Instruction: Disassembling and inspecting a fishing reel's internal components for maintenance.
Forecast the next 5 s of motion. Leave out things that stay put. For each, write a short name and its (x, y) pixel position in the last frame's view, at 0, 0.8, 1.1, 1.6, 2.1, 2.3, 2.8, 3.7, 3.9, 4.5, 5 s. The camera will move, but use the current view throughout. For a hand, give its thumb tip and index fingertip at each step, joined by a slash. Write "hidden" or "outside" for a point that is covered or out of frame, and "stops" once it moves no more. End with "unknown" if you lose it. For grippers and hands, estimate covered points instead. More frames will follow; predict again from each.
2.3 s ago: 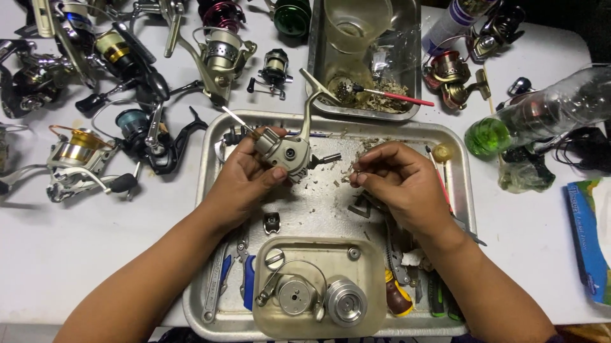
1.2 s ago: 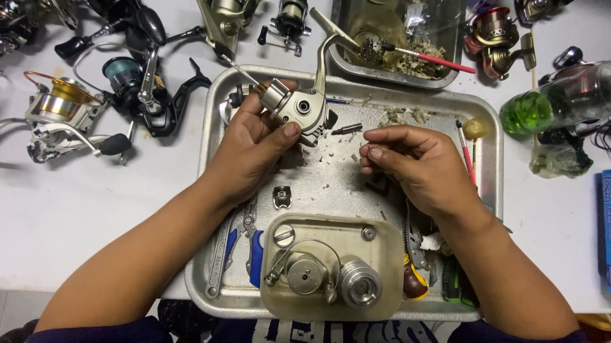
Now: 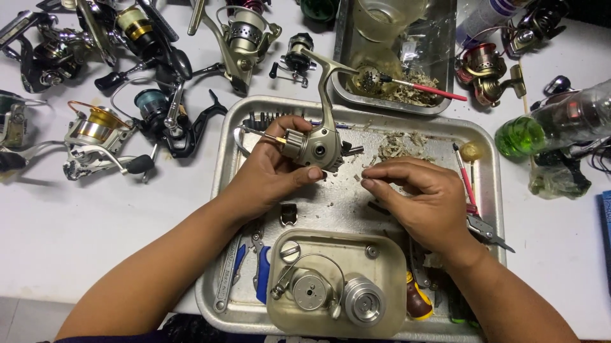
silver spinning reel body: (319, 148) (330, 163) (332, 167) (320, 149) (305, 146) (303, 145) (306, 147) (311, 152) stops
long screwdriver with red and clear handle: hidden hidden hidden (444, 234) (444, 234) (442, 243) (520, 264) (443, 198) (439, 198) (416, 201) (403, 179)
left hand: (316, 174)/(307, 130) (327, 190)/(318, 141) (329, 191)/(321, 144) (323, 168)/(312, 131) (321, 167)/(293, 118) (320, 168)/(291, 117) (321, 171)/(295, 119) (325, 178)/(301, 121) stops
right hand: (367, 182)/(367, 174) (357, 178)/(355, 176) (352, 189)/(357, 175) (473, 194)/(473, 181) (445, 274)/(449, 262) (438, 275)/(446, 262) (535, 274)/(548, 270) (507, 210)/(535, 181) (506, 212)/(532, 182) (472, 210)/(504, 180) (446, 171)/(488, 131)

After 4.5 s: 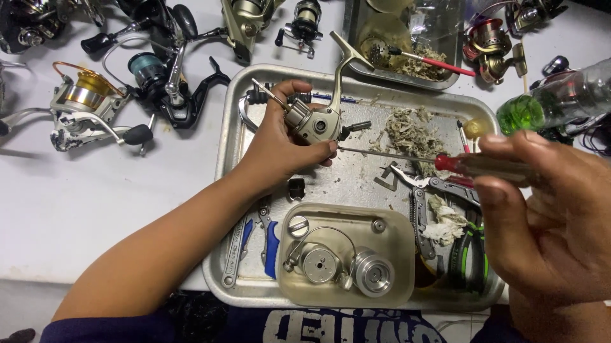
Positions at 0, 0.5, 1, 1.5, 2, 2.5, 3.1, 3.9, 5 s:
silver spinning reel body: (320, 124) (320, 124) (319, 124) (315, 118) (312, 116) (315, 116) (317, 114) (324, 115) (333, 107)
long screwdriver with red and clear handle: (443, 163) (433, 138) (429, 137) (403, 119) (399, 93) (398, 110) (391, 96) (423, 98) (422, 87)
left hand: (334, 150)/(309, 92) (333, 150)/(309, 93) (332, 150)/(308, 92) (329, 141)/(304, 94) (323, 126)/(302, 94) (325, 128)/(308, 97) (327, 129)/(315, 97) (336, 120)/(322, 103) (342, 115)/(331, 95)
right hand: (492, 175)/(529, 142) (472, 133)/(522, 88) (458, 135)/(510, 89) (401, 108)/(453, 61) (431, 61)/outside (383, 92)/(422, 49) (380, 66)/(403, 29) (397, 105)/(435, 72) (442, 83)/(459, 33)

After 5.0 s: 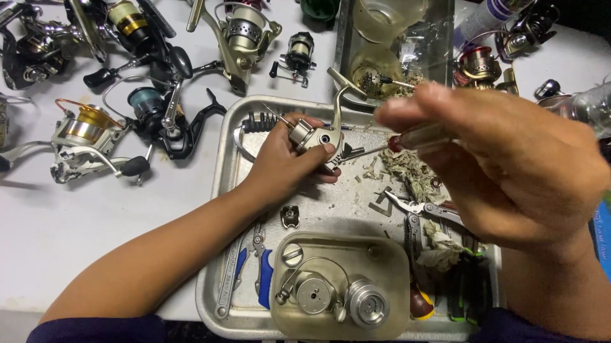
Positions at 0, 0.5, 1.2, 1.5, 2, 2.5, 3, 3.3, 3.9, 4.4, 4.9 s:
silver spinning reel body: (324, 139) (323, 140) (322, 137) (317, 131) (320, 138) (318, 152) (320, 172) (325, 177) (316, 185) (316, 185) (329, 196)
long screwdriver with red and clear handle: (395, 144) (394, 142) (391, 149) (403, 183) (407, 191) (408, 207) (405, 208) (404, 202) (395, 218) (398, 223) (388, 210)
left hand: (332, 148)/(322, 127) (332, 149)/(321, 128) (330, 147)/(317, 125) (334, 150)/(313, 123) (339, 163)/(308, 108) (339, 168)/(323, 131) (336, 175)/(334, 142) (341, 187)/(342, 151) (335, 196)/(335, 157) (328, 195)/(337, 159) (339, 198)/(345, 165)
right hand: (419, 132)/(429, 94) (401, 128)/(427, 89) (389, 156)/(413, 137) (460, 199)/(418, 177) (423, 215)/(410, 188) (416, 219)/(395, 191) (405, 225)/(389, 194) (414, 232)/(406, 206) (406, 239)/(385, 210) (405, 242)/(385, 210) (405, 244)/(389, 216)

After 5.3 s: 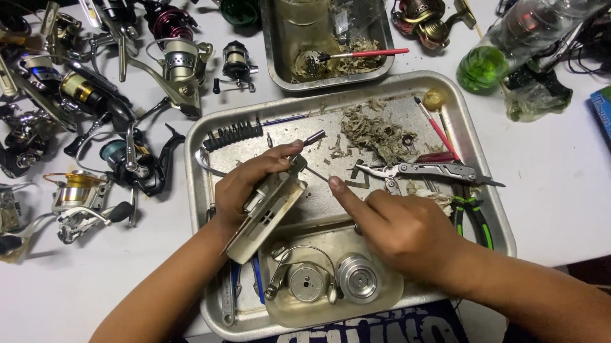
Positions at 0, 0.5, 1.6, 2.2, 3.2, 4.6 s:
silver spinning reel body: (272, 198) (272, 191) (226, 118) (194, 128) (173, 133) (225, 137)
long screwdriver with red and clear handle: (329, 181) (340, 187) (335, 103) (380, 141) (354, 139) (354, 139)
small dark metal cap: (269, 217) (269, 217) (269, 217) (269, 217) (270, 221) (349, 183)
left hand: (283, 198)/(281, 166) (284, 188)/(280, 159) (245, 128)/(224, 105) (187, 139)/(189, 114) (185, 149)/(174, 115) (214, 140)/(223, 124)
right hand: (365, 207)/(337, 188) (348, 198)/(322, 173) (359, 129)/(332, 98) (391, 151)/(376, 130) (274, 230)/(255, 232) (358, 167)/(339, 156)

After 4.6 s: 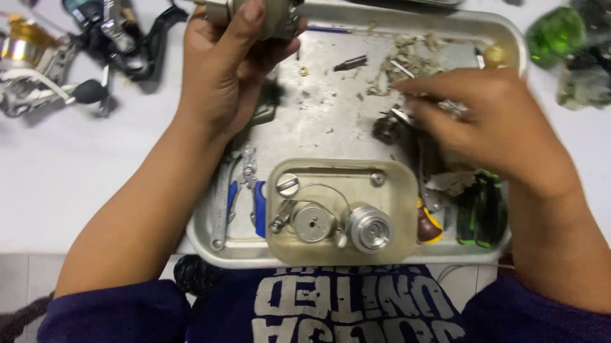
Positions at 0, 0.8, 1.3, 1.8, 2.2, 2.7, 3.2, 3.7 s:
silver spinning reel body: (265, 13) outside outside outside outside (309, 23) (320, 34) (318, 37)
curved chrome reel cover: hidden (201, 64) (197, 56) (303, 10) outside (368, 15) (361, 33) (355, 36)
right hand: (414, 105)/(393, 86) (392, 1)/outside (221, 69)/(211, 37) (306, 32)/outside (417, 33)/outside (373, 63)/(343, 73) (362, 86)/(340, 92) (356, 82)/(366, 51)

